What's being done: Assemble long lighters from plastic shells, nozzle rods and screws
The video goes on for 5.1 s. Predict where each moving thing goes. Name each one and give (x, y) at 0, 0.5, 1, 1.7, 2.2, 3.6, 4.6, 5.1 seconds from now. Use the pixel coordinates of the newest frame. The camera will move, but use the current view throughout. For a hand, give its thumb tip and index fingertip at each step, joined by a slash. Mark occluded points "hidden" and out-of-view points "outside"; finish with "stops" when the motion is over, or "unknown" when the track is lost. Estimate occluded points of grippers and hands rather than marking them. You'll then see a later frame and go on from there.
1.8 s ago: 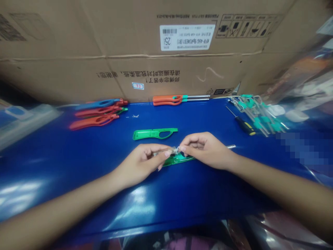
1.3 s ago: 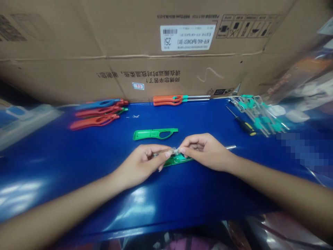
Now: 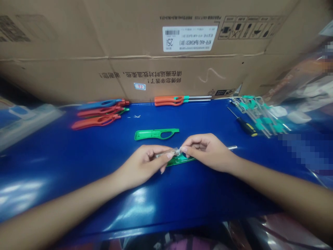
green lighter body with nozzle rod: (180, 160) (179, 158) (177, 159) (176, 160) (176, 159) (177, 155) stops
small clear fuel tank: (170, 153) (164, 160) (162, 161) (161, 161) (161, 161) (164, 159) (163, 154) (165, 156)
left hand: (177, 154)/(181, 156) (169, 161)/(176, 158) (166, 164)/(167, 162) (164, 164)/(168, 161) (166, 165)/(171, 161) (164, 163)/(171, 157) (165, 167)/(179, 159) (165, 165)/(181, 162)
right hand: (180, 151)/(182, 153) (186, 151)/(181, 148) (186, 165)/(176, 154) (185, 165)/(174, 154) (185, 163)/(176, 155) (193, 157)/(188, 156) (190, 156)/(192, 158) (190, 159)/(192, 162)

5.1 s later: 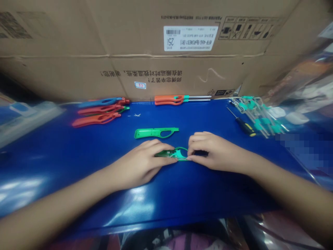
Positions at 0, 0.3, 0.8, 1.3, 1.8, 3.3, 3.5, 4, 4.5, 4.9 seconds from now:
green lighter body with nozzle rod: (177, 154) (177, 153) (176, 149) (172, 148) (172, 148) (171, 150) (170, 150) (169, 148) (174, 149) (175, 151)
green lighter shell half: (156, 133) (156, 133) (156, 133) (156, 133) (164, 133) (167, 147) (167, 148) (167, 146) (171, 148) (172, 150)
small clear fuel tank: (164, 154) (163, 153) (160, 152) (157, 150) (157, 150) hidden hidden hidden hidden hidden
left hand: (164, 163)/(180, 161) (163, 162)/(179, 159) (162, 156)/(176, 154) (149, 136)/(152, 134) (149, 134)/(148, 135) (156, 155)/(161, 147) (156, 155)/(161, 148) (157, 156)/(160, 149) (163, 154)/(164, 150) (166, 156)/(167, 153)
right hand: (189, 158)/(191, 161) (194, 153)/(190, 155) (193, 148)/(196, 150) (195, 148)/(197, 147) (192, 140)/(184, 125) (179, 153)/(173, 141) (179, 152)/(173, 140) (182, 150)/(176, 141) (185, 151)/(183, 148) (182, 153)/(184, 150)

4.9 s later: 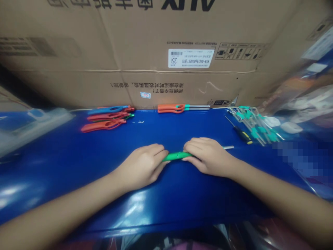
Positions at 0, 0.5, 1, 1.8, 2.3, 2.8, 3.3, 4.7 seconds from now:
green lighter body with nozzle rod: (177, 156) (178, 158) (175, 156) (176, 159) (176, 152) (178, 154) (173, 140) (176, 156)
green lighter shell half: (174, 156) (176, 158) (172, 155) (173, 158) (173, 151) (176, 152) (169, 140) (172, 156)
left hand: (168, 161)/(169, 158) (174, 164)/(175, 159) (175, 160)/(178, 154) (172, 165)/(179, 158) (167, 159)/(174, 154) (167, 159)/(174, 153) (159, 148)/(164, 143) (167, 163)/(169, 162)
right hand: (184, 159)/(185, 156) (182, 159)/(181, 157) (182, 159)/(175, 151) (184, 161)/(179, 156) (193, 153)/(192, 154) (190, 153)/(191, 154) (202, 140)/(199, 132) (193, 153)/(190, 152)

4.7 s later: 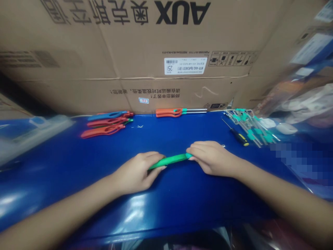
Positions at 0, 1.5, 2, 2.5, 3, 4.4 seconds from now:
green lighter body with nozzle rod: (173, 160) (169, 167) (172, 160) (173, 157) (174, 162) (170, 156)
green lighter shell half: (170, 160) (166, 168) (169, 159) (170, 156) (171, 161) (167, 156)
left hand: (165, 167)/(167, 166) (168, 165)/(168, 176) (169, 167)/(168, 167) (166, 164)/(169, 153) (169, 165)/(160, 176) (167, 164)/(169, 152)
right hand: (190, 157)/(187, 156) (185, 167)/(193, 167) (187, 163)/(190, 162) (188, 157)/(194, 158) (187, 163)/(194, 165) (189, 155)/(192, 153)

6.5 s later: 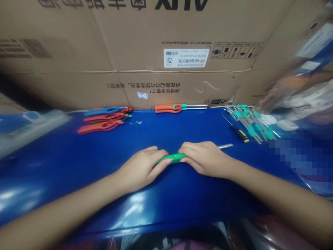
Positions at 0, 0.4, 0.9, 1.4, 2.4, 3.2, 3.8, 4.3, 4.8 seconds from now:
green lighter body with nozzle rod: (176, 158) (179, 153) stops
black and yellow screwdriver: (237, 131) (237, 131) (230, 123) (182, 134) (148, 124) (186, 132) (183, 136) stops
left hand: (170, 162)/(169, 162) (167, 161)/(170, 148) (166, 159)/(169, 149) (168, 165)/(169, 150) (164, 166)/(170, 154) (170, 163)/(171, 148) (168, 160)/(171, 158) (169, 161)/(170, 159) (169, 163)/(169, 163)
right hand: (182, 159)/(180, 158) (186, 151)/(187, 152) (226, 130)/(232, 124) (190, 135)/(187, 133) (161, 109)/(162, 115) (195, 111)/(192, 122) (193, 115)/(188, 125) (195, 115)/(190, 125) (200, 124)/(192, 129)

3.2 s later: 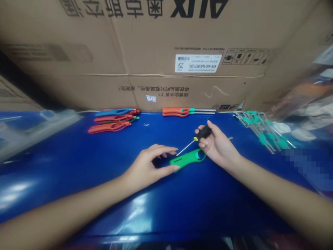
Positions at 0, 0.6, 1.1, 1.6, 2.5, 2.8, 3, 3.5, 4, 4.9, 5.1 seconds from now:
green lighter shell half: (187, 159) (187, 159) (187, 159) (186, 159) (183, 161) (183, 162) (183, 162) (182, 162) (183, 163) (188, 163) (185, 166)
black and yellow screwdriver: (197, 138) (194, 142) (195, 142) (198, 145) (198, 150) (194, 152) (192, 153) (190, 154) (190, 155) (175, 159) (183, 164)
left hand: (178, 169)/(179, 152) (177, 165)/(179, 163) (177, 166)/(178, 164) (177, 168)/(177, 168) (180, 178)/(182, 156) (178, 176)/(183, 158) (177, 175)/(183, 158) (177, 175)/(183, 160) (177, 175)/(183, 159) (181, 181)/(184, 162) (181, 182)/(185, 165)
right hand: (206, 117)/(201, 127) (204, 121)/(198, 130) (206, 121)/(200, 130) (213, 131)/(204, 135) (199, 158)/(214, 133) (195, 159)/(208, 136) (194, 161)/(206, 137) (192, 163)/(202, 139) (193, 161)/(195, 134) (188, 148)/(175, 124) (184, 157)/(177, 137)

